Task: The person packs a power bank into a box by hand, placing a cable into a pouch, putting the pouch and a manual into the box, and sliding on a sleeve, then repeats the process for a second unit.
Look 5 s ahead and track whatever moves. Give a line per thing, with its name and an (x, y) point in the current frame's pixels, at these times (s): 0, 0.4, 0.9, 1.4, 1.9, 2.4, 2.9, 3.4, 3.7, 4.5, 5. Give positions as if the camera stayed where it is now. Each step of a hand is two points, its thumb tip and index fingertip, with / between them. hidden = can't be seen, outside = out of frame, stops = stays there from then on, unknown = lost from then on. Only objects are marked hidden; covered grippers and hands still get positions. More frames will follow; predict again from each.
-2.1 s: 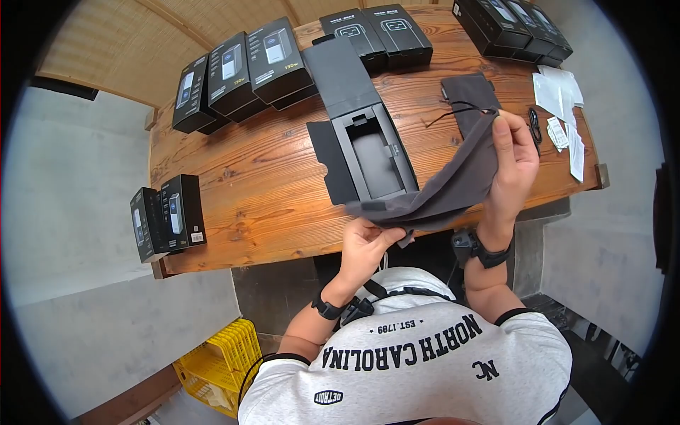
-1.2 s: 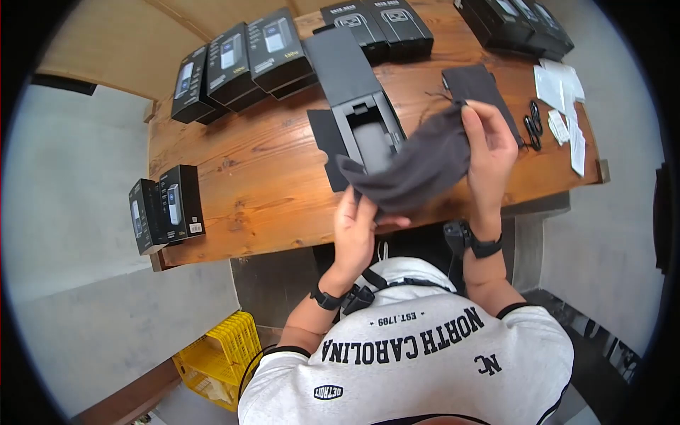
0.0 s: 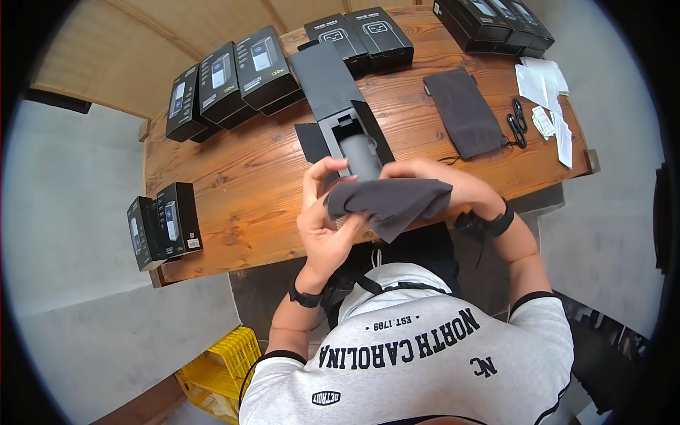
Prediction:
gray drawstring pouch: (391, 202) (367, 166) (350, 144) (353, 140) (351, 136) (363, 156) stops
black inner box with flaps: (354, 147) (354, 147) (354, 147) (354, 147) (351, 144) (389, 163) (396, 165) (386, 166) (358, 174) (392, 164) (394, 166)
white folded manual with card: (562, 138) (562, 138) (562, 138) (562, 138) (562, 138) (562, 138) (559, 138) (552, 126) (540, 119) (554, 124) (551, 120)
left hand: (370, 209)/(368, 193) (326, 186)/(321, 185) (348, 183)/(349, 175) (368, 188)/(381, 179) (371, 178)/(372, 161) (365, 200)/(376, 180) (363, 204)/(396, 167) (370, 205)/(411, 181) (371, 210)/(409, 182) (371, 205)/(411, 183) (370, 205)/(411, 184)
right hand: (400, 205)/(388, 193) (405, 163)/(375, 175) (364, 140)/(364, 137) (377, 147)/(376, 139) (393, 167)/(383, 149) (498, 125)/(498, 115) (561, 144)/(572, 145) (557, 121)/(558, 125) (540, 117)/(545, 116) (559, 119)/(559, 121) (557, 116)/(558, 118)

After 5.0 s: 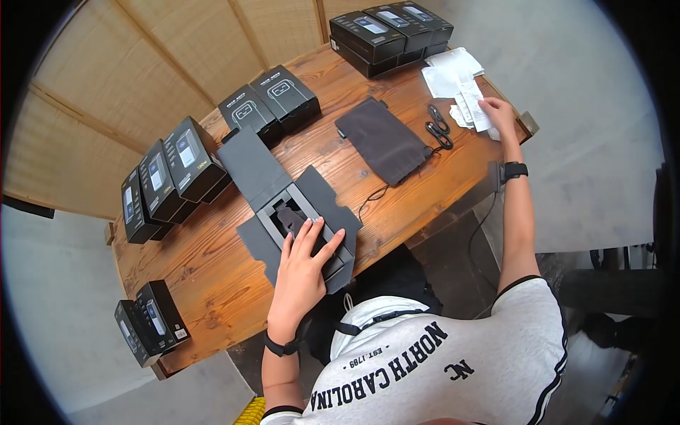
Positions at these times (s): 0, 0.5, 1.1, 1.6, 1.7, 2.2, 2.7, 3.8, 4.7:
white folded manual with card: (473, 106) (475, 104) (297, 200) (291, 236) (296, 236) (292, 241) (289, 241) hidden hidden
left hand: (312, 264)/(341, 233) (313, 265)/(343, 233) (286, 268)/(290, 241) (296, 271)/(295, 254) (299, 269)/(299, 251) (280, 262)/(270, 232) (286, 271)/(258, 241) (321, 274)/(326, 254) (295, 283)/(296, 257)
right hand: (477, 100)/(479, 101) (476, 99)/(475, 99) (313, 201)/(294, 174) (306, 222)/(278, 204) (311, 222)/(287, 203) (302, 228)/(297, 217) (326, 218)/(315, 196) (303, 165)/(287, 164) (333, 261)/(309, 257)

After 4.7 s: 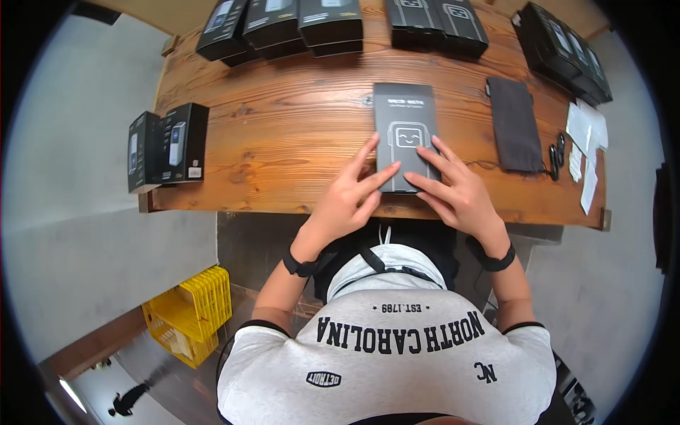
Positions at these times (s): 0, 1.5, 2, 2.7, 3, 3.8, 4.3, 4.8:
black inner box with flaps: (406, 136) (412, 136) (434, 140) (440, 173) (437, 165) hidden hidden hidden
black printed box sleeve: (143, 152) (147, 135) (325, 146) (348, 165) (339, 156) (399, 164) outside outside
left hand: (371, 189)/(397, 165) (158, 154)/(117, 129) (302, 191)/(305, 114) (319, 196)/(344, 136) (306, 153)/(281, 114) (329, 163)/(300, 121) (300, 167)/(272, 133) (278, 174)/(250, 146)
right hand: (424, 193)/(411, 174) (435, 190)/(448, 123) (455, 190)/(471, 133) (469, 206)/(457, 158) (456, 200)/(468, 136) (438, 209)/(429, 136) (459, 12)/outside (402, 26)/outside

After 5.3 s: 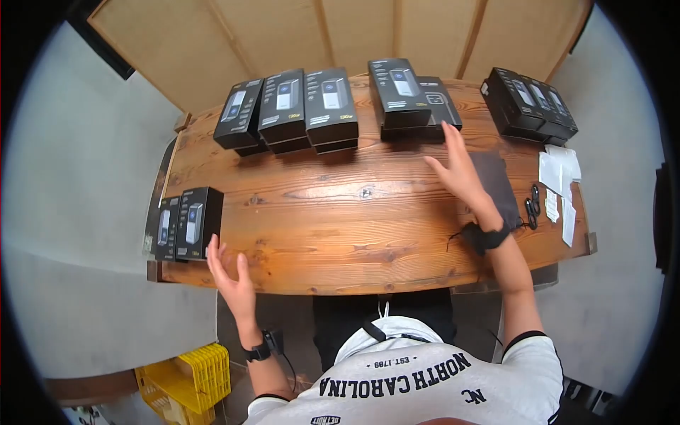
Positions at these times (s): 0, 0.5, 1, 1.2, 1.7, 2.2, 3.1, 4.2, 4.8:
black printed box sleeve: (199, 223) (199, 223) (199, 221) (201, 220) (210, 220) stops
black inner box with flaps: (439, 105) (439, 105) (439, 105) (439, 105) (430, 98) (434, 98) (467, 174) (398, 242) (389, 236)
gray drawstring pouch: (496, 186) (496, 186) (496, 186) (496, 186) hidden hidden (521, 237) (509, 237) (509, 237)
left hand: (240, 257)/(215, 237) (205, 238)/(180, 225) (207, 238)/(179, 226) (210, 241)/(181, 227) (223, 246)/(189, 226) (223, 243)/(191, 224) (322, 240)/(317, 208) (395, 260)/(369, 210) (345, 240)/(332, 207)
right hand: (428, 158)/(445, 123) (446, 205)/(447, 176) (448, 194)/(450, 168) (451, 159)/(456, 136) (433, 114)/(449, 98) (424, 114)/(445, 99) (444, 207)/(474, 171) (407, 228)/(415, 187) (446, 233)/(448, 205)

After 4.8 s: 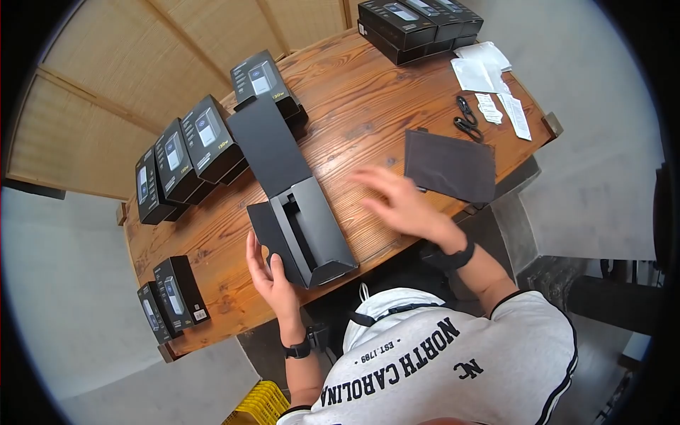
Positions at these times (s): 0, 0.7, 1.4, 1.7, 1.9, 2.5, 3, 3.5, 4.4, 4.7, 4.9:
black inner box with flaps: (311, 234) (306, 219) stops
gray drawstring pouch: (450, 166) (409, 151) (376, 202) (378, 218) (355, 220) (371, 232) (357, 264) (359, 254) (357, 222) (358, 239) (357, 251)
coiled black cable: (467, 130) (467, 130) (467, 130) (464, 128) (462, 127) (412, 185) hidden hidden hidden hidden hidden
left hand: (276, 257)/(250, 234) (273, 257)/(257, 239) (367, 241)/(387, 216) (342, 242)/(357, 214) (321, 235)/(326, 220) (349, 251)/(342, 242) (349, 266)/(340, 261) (329, 268)/(320, 252) (312, 265)/(307, 257) (317, 263)/(319, 259) (342, 273)/(333, 258)
right hand: (367, 202)/(354, 174) (441, 160)/(447, 144) (404, 210)/(396, 198) (448, 134)/(449, 122) (458, 132)/(464, 117) (422, 178)/(412, 166) (389, 234)/(371, 228) (408, 209)/(380, 199) (428, 173)/(401, 165) (406, 191)/(385, 162) (377, 248)/(353, 231)

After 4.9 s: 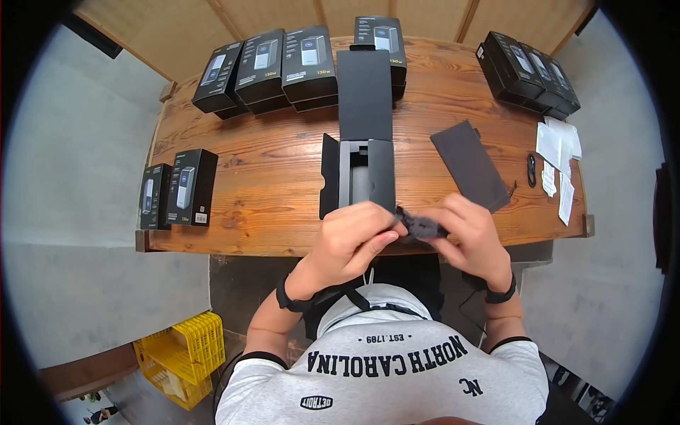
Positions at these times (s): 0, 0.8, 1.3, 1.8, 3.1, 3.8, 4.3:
gray drawstring pouch: (420, 227) (422, 241) (398, 199) (463, 161) (365, 183) stops
left hand: (397, 241)/(396, 223) (392, 257)/(386, 239) (368, 238)/(374, 229) (370, 215)/(362, 177) (399, 242)/(414, 223) (329, 219)/(334, 195) (315, 220)/(317, 196)
right hand: (431, 236)/(423, 209) (424, 217)/(414, 222) (435, 201)/(402, 200) (464, 168)/(459, 133) (377, 179)/(380, 171) (420, 163)/(418, 139) (535, 176)/(548, 171)

